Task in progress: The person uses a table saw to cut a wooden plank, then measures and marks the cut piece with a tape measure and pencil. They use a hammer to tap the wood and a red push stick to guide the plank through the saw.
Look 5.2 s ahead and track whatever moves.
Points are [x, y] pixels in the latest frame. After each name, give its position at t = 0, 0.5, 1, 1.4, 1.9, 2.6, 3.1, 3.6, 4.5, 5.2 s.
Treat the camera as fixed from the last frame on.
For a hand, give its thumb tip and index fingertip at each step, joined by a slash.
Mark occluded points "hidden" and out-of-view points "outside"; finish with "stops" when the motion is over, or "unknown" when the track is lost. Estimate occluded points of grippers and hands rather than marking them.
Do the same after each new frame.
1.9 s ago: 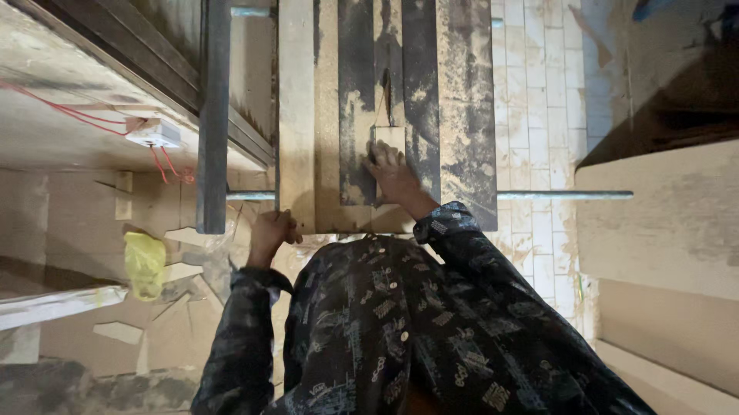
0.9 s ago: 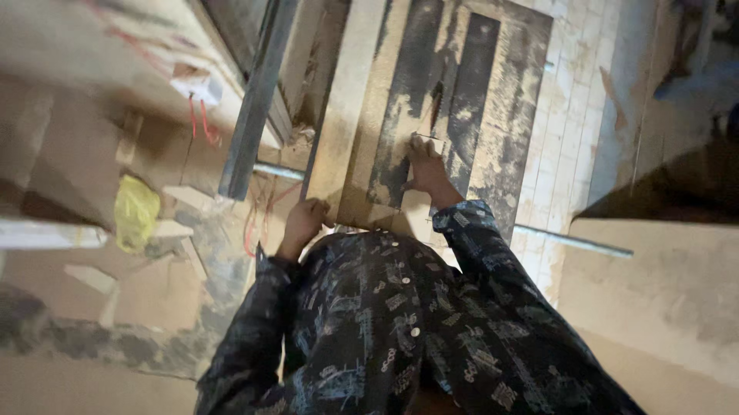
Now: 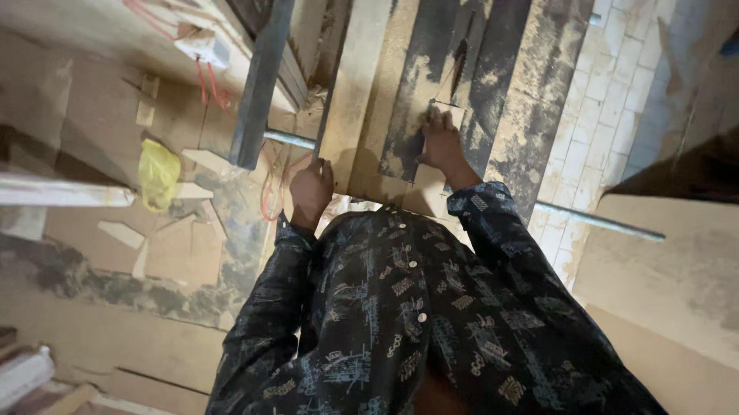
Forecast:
red C-clamp: [325, 189] [328, 191] [324, 177] [327, 183] [329, 189] [318, 172] [328, 197] stops
left hand: [328, 159]/[324, 160] [328, 183]/[327, 170] [328, 165]/[325, 168] [332, 188]/[329, 177] [325, 189]/[324, 190] [331, 165]/[314, 172] [331, 188]/[324, 189] [326, 190]/[322, 194] stops
right hand: [415, 161]/[420, 106] [413, 164]/[418, 115] [413, 164]/[417, 114] [412, 163]/[416, 112] [413, 179]/[414, 116] [414, 178]/[412, 118] [313, 199]/[329, 184] [308, 206]/[311, 186] [312, 187]/[317, 180] [319, 189]/[320, 179]

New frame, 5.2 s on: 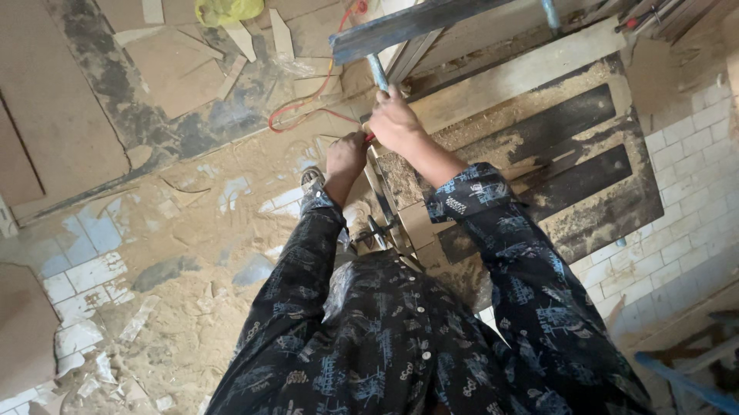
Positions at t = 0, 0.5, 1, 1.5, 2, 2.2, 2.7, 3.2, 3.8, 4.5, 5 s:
left hand: [374, 136]/[366, 135] [379, 142]/[370, 119] [375, 131]/[380, 113] [370, 133]/[380, 112] [362, 120]/[378, 114] [367, 114]/[381, 113] [359, 109]/[380, 118] [364, 112]/[377, 116] [366, 117]/[379, 116] [369, 113]/[380, 119] [345, 191]/[346, 187]
right hand: [381, 122]/[389, 117] [356, 117]/[384, 103] [362, 122]/[369, 108] [356, 110]/[381, 126] [363, 118]/[372, 116] [357, 123]/[381, 123] [353, 115]/[368, 111] [371, 117]/[379, 119] [357, 118]/[371, 117] [395, 133]/[379, 108] [480, 298]/[491, 285]

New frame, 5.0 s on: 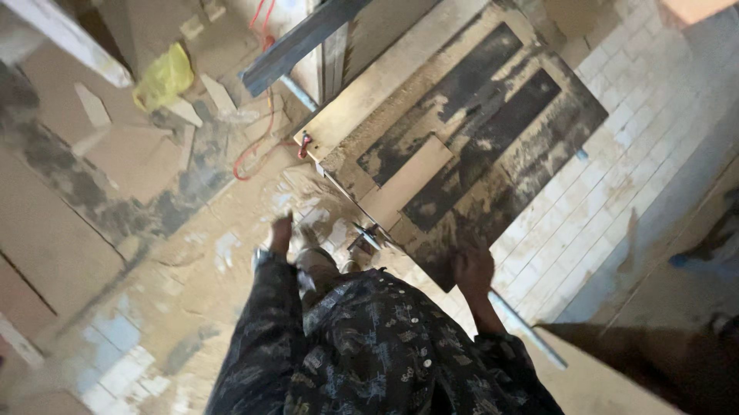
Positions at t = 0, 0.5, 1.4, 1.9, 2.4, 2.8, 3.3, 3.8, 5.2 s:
left hand: [302, 202]/[303, 199] [323, 283]/[315, 274] [567, 390]/[570, 378] [622, 343]/[617, 330] [637, 279]/[625, 267] [633, 238]/[618, 230] [596, 105]/[585, 97] outside outside
right hand: [459, 252]/[463, 236] [423, 407]/[435, 404] outside [646, 404]/[646, 399] [679, 336]/[677, 331] [715, 232]/[714, 230] [651, 128]/[643, 125] outside outside

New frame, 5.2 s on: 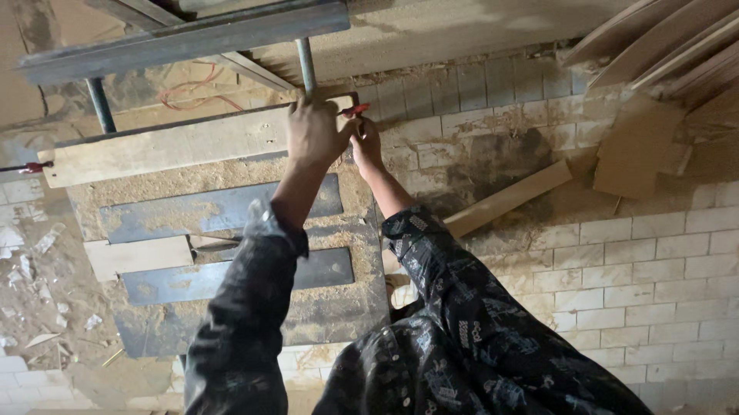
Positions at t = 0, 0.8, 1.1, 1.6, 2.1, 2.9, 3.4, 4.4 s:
left hand: [356, 116]/[328, 119] [352, 100]/[344, 100] [368, 108]/[351, 105] [338, 110]/[324, 90] [351, 113]/[337, 131] [359, 107]/[343, 118] [342, 96]/[349, 90] [347, 105]/[319, 110]
right hand: [339, 109]/[343, 104] [340, 107]/[343, 105] [340, 108]/[344, 107] [340, 111]/[346, 110] [338, 111]/[343, 107] [339, 110]/[343, 112] [337, 121]/[346, 115] [338, 124]/[348, 112]

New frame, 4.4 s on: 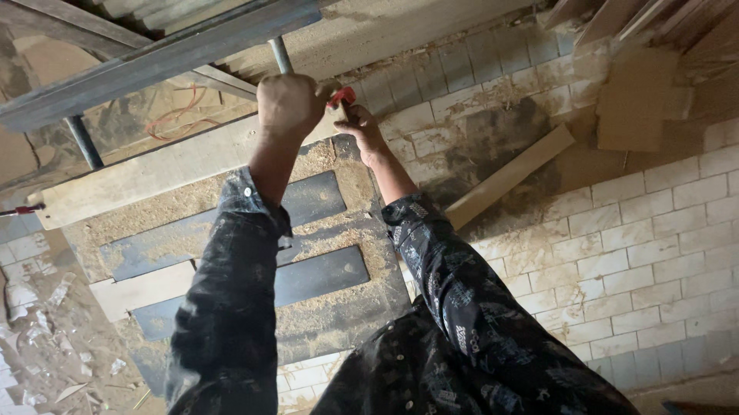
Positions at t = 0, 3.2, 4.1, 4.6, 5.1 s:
long pale wooden plank: [185, 163] [213, 232] [215, 231] [221, 225] [216, 228]
red C-clamp: [22, 210] [58, 256] [65, 276] [65, 273] [72, 271]
red C-clamp: [343, 97] [406, 159] [390, 156] [385, 151] [387, 149]
left hand: [332, 96]/[303, 106] [33, 259]/[58, 247] [37, 274]/[70, 264] [49, 266]/[71, 254] [74, 290]/[57, 281]
right hand: [325, 117]/[334, 104] [405, 169]/[418, 151] [388, 184]/[399, 154] [384, 177]/[390, 148] [391, 157]/[393, 143]

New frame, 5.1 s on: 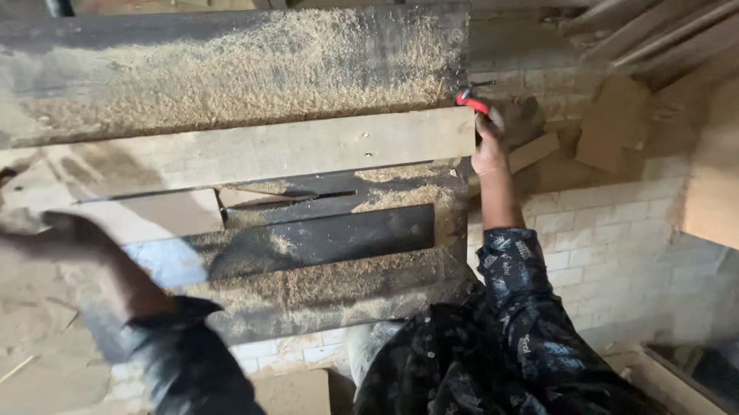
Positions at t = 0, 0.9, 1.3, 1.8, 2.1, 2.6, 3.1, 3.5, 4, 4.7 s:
long pale wooden plank: [248, 153] [253, 153] [252, 154] [260, 154] [263, 155] [254, 157] stops
red C-clamp: [473, 104] [467, 105] [484, 120] [487, 132] [485, 132] [481, 135] [483, 128] stops
left hand: [4, 204]/outside [430, 171]/[424, 106] [432, 171]/[423, 107] [438, 169]/[433, 104] [441, 168]/[429, 108] [447, 165]/[450, 110] [442, 156]/[455, 108] [454, 164]/[454, 108] [461, 164]/[454, 99] [468, 157]/[455, 96]
right hand: [480, 113]/[479, 99] [467, 112]/[466, 96] [484, 125]/[483, 111] [487, 140]/[489, 121] [485, 141]/[484, 126] [476, 141]/[482, 125] [473, 127]/[476, 120] [470, 131]/[476, 115] [465, 133]/[475, 118] [476, 135]/[474, 124]

